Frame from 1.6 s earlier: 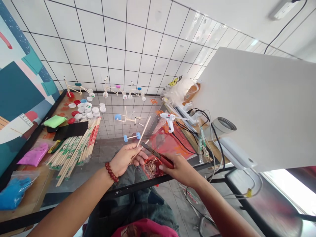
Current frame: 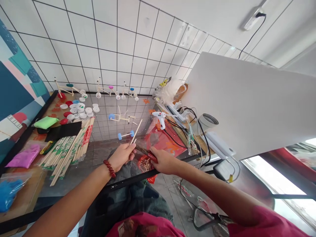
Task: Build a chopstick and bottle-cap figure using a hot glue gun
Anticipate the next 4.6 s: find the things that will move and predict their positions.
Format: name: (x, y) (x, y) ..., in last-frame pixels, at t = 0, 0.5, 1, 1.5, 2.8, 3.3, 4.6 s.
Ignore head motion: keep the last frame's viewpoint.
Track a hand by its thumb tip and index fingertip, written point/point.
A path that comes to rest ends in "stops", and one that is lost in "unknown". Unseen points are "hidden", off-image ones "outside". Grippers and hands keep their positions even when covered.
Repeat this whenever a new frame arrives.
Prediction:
red-handled pliers: (146, 153) (151, 150) (157, 147) (161, 148) (159, 179) (163, 185) (160, 145)
wooden chopstick: (136, 132) (145, 130) (150, 127) (160, 131) (148, 130) (149, 127) (151, 123)
left hand: (138, 142)/(134, 152) (145, 141)/(141, 149) (151, 139)/(148, 146) (155, 138)/(147, 146) (160, 147)/(156, 151) (163, 149)/(163, 157) (158, 136)/(155, 148)
right hand: (153, 163)/(150, 157) (160, 162)/(155, 154) (163, 153)/(161, 147) (161, 162)/(160, 156) (168, 224)/(138, 177) outside/(165, 210) (164, 178)/(152, 153)

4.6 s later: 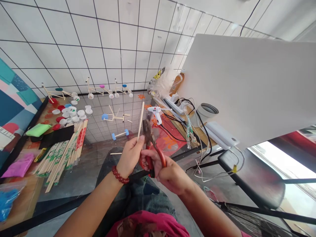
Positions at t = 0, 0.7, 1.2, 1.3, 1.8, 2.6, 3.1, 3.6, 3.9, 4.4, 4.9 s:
red-handled pliers: (152, 144) (213, 129) (159, 131) (154, 133) (152, 133) (147, 142) (150, 144) (141, 139) (143, 139) (144, 146) (146, 146)
wooden chopstick: (141, 121) (163, 125) (128, 126) (126, 127) (125, 128) (131, 126) (126, 132) (123, 132) (125, 130) (131, 135) (133, 137)
left hand: (147, 135)/(147, 146) (158, 137)/(158, 138) (133, 129)/(136, 130) (131, 128)/(133, 128) (131, 132)/(133, 129) (133, 133)/(134, 137) (130, 135)/(132, 134) (129, 133)/(129, 131) (129, 135)/(131, 134) (137, 141)/(136, 143) (138, 142)/(137, 146)
right hand: (157, 178)/(143, 153) (189, 153)/(200, 141) (146, 146)/(147, 137) (137, 150)/(142, 138) (134, 152)/(145, 147) (149, 156)/(143, 150) (142, 159)/(143, 153) (132, 151)/(140, 150) (139, 150)/(142, 152) (148, 157)/(144, 153) (146, 158)/(149, 157)

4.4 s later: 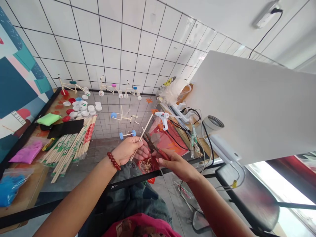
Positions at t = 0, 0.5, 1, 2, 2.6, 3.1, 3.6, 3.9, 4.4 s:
red-handled pliers: (154, 149) (155, 149) (157, 152) (159, 154) (158, 154) (158, 153) (158, 152) (157, 151) (156, 150)
wooden chopstick: (142, 136) (143, 138) (145, 140) (147, 142) (147, 143) (147, 144) (148, 140) stops
left hand: (147, 142)/(146, 145) (148, 144)/(147, 147) (149, 147)/(148, 150) (150, 150)/(150, 153) (149, 150)/(151, 153) (152, 150)/(151, 154) (152, 148)/(149, 152) stops
right hand: (158, 160)/(152, 155) (155, 160)/(157, 160) (157, 162)/(163, 164) (160, 164)/(159, 164) (160, 164)/(160, 165) (161, 165)/(157, 161) (160, 163)/(158, 161) (158, 163)/(165, 165) (158, 159)/(162, 158)

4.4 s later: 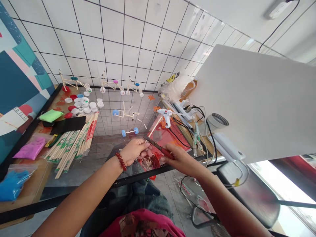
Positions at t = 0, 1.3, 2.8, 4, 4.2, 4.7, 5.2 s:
red-handled pliers: (159, 147) (151, 138) (153, 142) (153, 143) (153, 142) (154, 142) (167, 135)
wooden chopstick: (150, 135) hidden (152, 130) (147, 138) (148, 137) (148, 137) (136, 119)
right hand: (161, 157)/(165, 155) (161, 146)/(158, 142) (157, 160)/(151, 145) (157, 160)/(150, 145) (158, 159)/(151, 144) (160, 159)/(152, 142) (153, 151)/(160, 134)

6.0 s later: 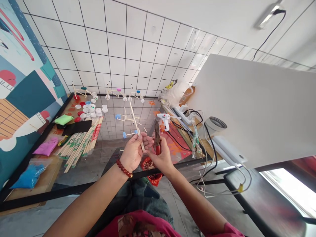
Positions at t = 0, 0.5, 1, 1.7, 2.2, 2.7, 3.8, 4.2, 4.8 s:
red-handled pliers: (157, 138) (159, 138) (156, 144) (152, 145) (153, 150) (152, 148) (152, 144) (153, 143) (156, 134)
wooden chopstick: (136, 125) (133, 124) (144, 129) (148, 135) (149, 141) (149, 138) (151, 132) (148, 135) (140, 143)
left hand: (144, 134)/(145, 135) (140, 134)/(141, 133) (144, 141)/(143, 143) (147, 146)/(146, 149) (147, 150)/(144, 154) (146, 148)/(144, 153) (152, 134)/(148, 141) (152, 135)/(147, 142) (145, 141)/(145, 146)
right hand: (145, 149)/(153, 139) (156, 150)/(159, 145) (165, 164)/(152, 149) (160, 163)/(150, 157) (160, 166)/(148, 150) (154, 160)/(156, 159) unknown

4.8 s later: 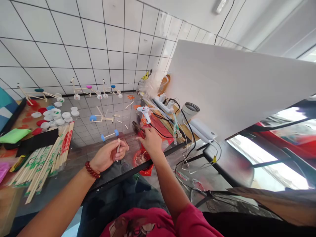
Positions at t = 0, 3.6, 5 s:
red-handled pliers: (139, 130) (144, 135) (144, 135)
wooden chopstick: (118, 146) (122, 149) (123, 152)
white metal-rimmed tumbler: (189, 111) (206, 115) (187, 109)
left hand: (124, 143)/(125, 147) (124, 144)/(125, 147) (127, 148)/(130, 148)
right hand: (137, 138)/(144, 132) (191, 133)/(215, 87) unknown

